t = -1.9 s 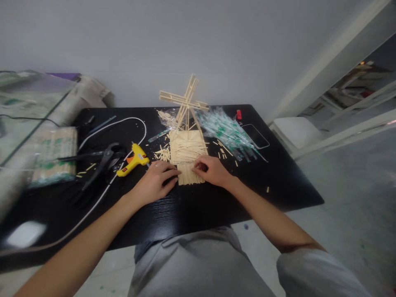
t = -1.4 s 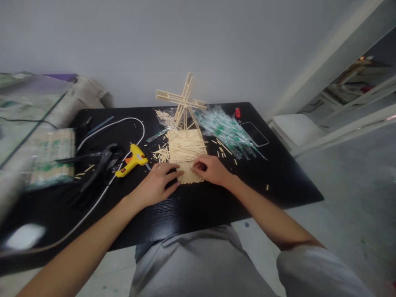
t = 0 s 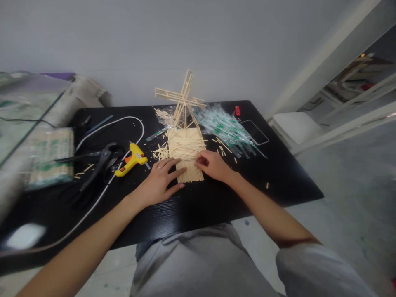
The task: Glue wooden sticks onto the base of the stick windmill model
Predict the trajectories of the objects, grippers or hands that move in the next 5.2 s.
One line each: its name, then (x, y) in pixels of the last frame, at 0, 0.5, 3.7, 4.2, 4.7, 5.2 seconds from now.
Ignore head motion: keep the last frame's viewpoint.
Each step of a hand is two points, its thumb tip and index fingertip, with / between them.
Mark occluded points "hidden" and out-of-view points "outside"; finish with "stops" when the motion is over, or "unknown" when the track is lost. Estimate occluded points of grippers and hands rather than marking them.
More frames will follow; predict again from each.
black-handled scissors: (84, 188) (84, 188) (62, 193) (91, 217) (126, 244) (175, 178)
left hand: (182, 184)/(188, 170) (177, 177)/(181, 171) (57, 200)/(48, 193) unknown
right hand: (196, 164)/(197, 164) (199, 164)/(198, 162) (201, 157)/(201, 158) (201, 155)/(202, 156) (202, 151)/(217, 156) (200, 165)/(200, 164)

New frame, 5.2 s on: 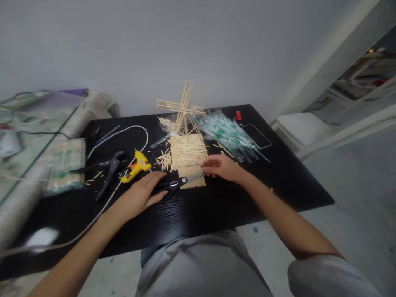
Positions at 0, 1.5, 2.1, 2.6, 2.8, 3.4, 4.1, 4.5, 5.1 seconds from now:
yellow hot glue gun: (139, 165) (139, 165) (142, 163) (138, 166) (138, 166) (131, 159) (143, 173) (142, 173) (139, 173)
left hand: (166, 192)/(167, 176) (169, 189)/(170, 175) (142, 170)/(143, 165) (140, 170)/(134, 164) (140, 171)/(133, 167) (137, 169)/(129, 159) (159, 176)/(152, 177) (160, 176)/(151, 177) (153, 177)/(145, 179)
right hand: (201, 171)/(202, 169) (205, 176)/(205, 176) (203, 165)/(210, 166) (205, 162)/(215, 166) (205, 162)/(215, 166) (199, 179)/(195, 178) (209, 180)/(206, 179) (206, 177)/(205, 180) (199, 180)/(197, 184)

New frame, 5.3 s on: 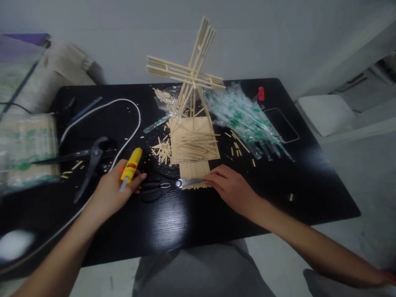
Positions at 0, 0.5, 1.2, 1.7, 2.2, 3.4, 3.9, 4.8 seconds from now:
black-handled scissors: (171, 185) (172, 184) (172, 185) (172, 185) (174, 184) (164, 172) (166, 173) (170, 182)
yellow hot glue gun: (131, 166) (130, 167) (130, 166) (131, 167) (130, 166) hidden hidden (126, 188)
right hand: (206, 181)/(203, 182) (210, 182)/(205, 181) (196, 200)/(189, 187) (196, 199)/(189, 188) (198, 196)/(189, 186) (208, 172)/(196, 172) (204, 174)/(194, 174) (198, 180)/(193, 179)

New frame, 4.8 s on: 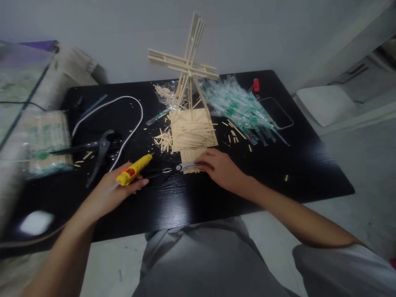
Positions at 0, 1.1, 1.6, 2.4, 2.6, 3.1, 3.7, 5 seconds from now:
yellow hot glue gun: (133, 171) (135, 162) (145, 157) (145, 157) (145, 158) (146, 158) (147, 159) (164, 156)
left hand: (150, 181)/(141, 178) (152, 171)/(141, 168) (159, 167)/(145, 163) (160, 165)/(142, 165) (160, 164)/(142, 165) (160, 164)/(143, 165) (160, 163)/(145, 166) (175, 160)/(161, 163)
right hand: (198, 165)/(194, 164) (213, 169)/(207, 163) (210, 170)/(203, 163) (202, 178)/(197, 166) (201, 179)/(198, 167) (199, 182)/(198, 166) (196, 184)/(198, 164) (202, 182)/(205, 161)

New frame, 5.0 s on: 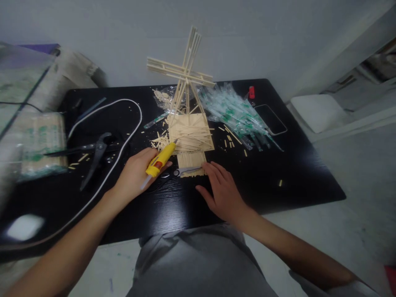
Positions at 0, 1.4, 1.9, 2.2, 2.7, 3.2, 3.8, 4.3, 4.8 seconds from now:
black-handled scissors: (172, 173) (174, 173) (174, 173) (173, 174) (174, 173) (177, 172) (183, 171) (175, 172) (175, 173)
yellow hot glue gun: (160, 160) (167, 161) (168, 155) (170, 155) (169, 157) (172, 163) (177, 166) (167, 159) (170, 161)
left hand: (171, 164)/(157, 167) (177, 165)/(164, 167) (178, 165)/(172, 161) (179, 165)/(175, 160) (179, 165)/(174, 161) (183, 172)/(171, 168) (182, 174)/(175, 168) (179, 165)/(169, 162) (180, 166)/(167, 166)
right hand: (198, 186)/(201, 165) (187, 197)/(188, 173) stops

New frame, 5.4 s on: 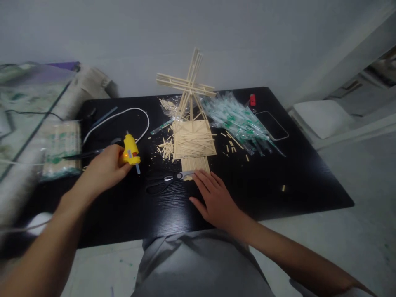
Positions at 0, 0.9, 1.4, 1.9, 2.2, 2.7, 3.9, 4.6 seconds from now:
black-handled scissors: (174, 177) (174, 177) (189, 175) (189, 173) (187, 173) (184, 174) (184, 174) (189, 174)
yellow hot glue gun: (153, 159) (126, 152) (126, 156) stops

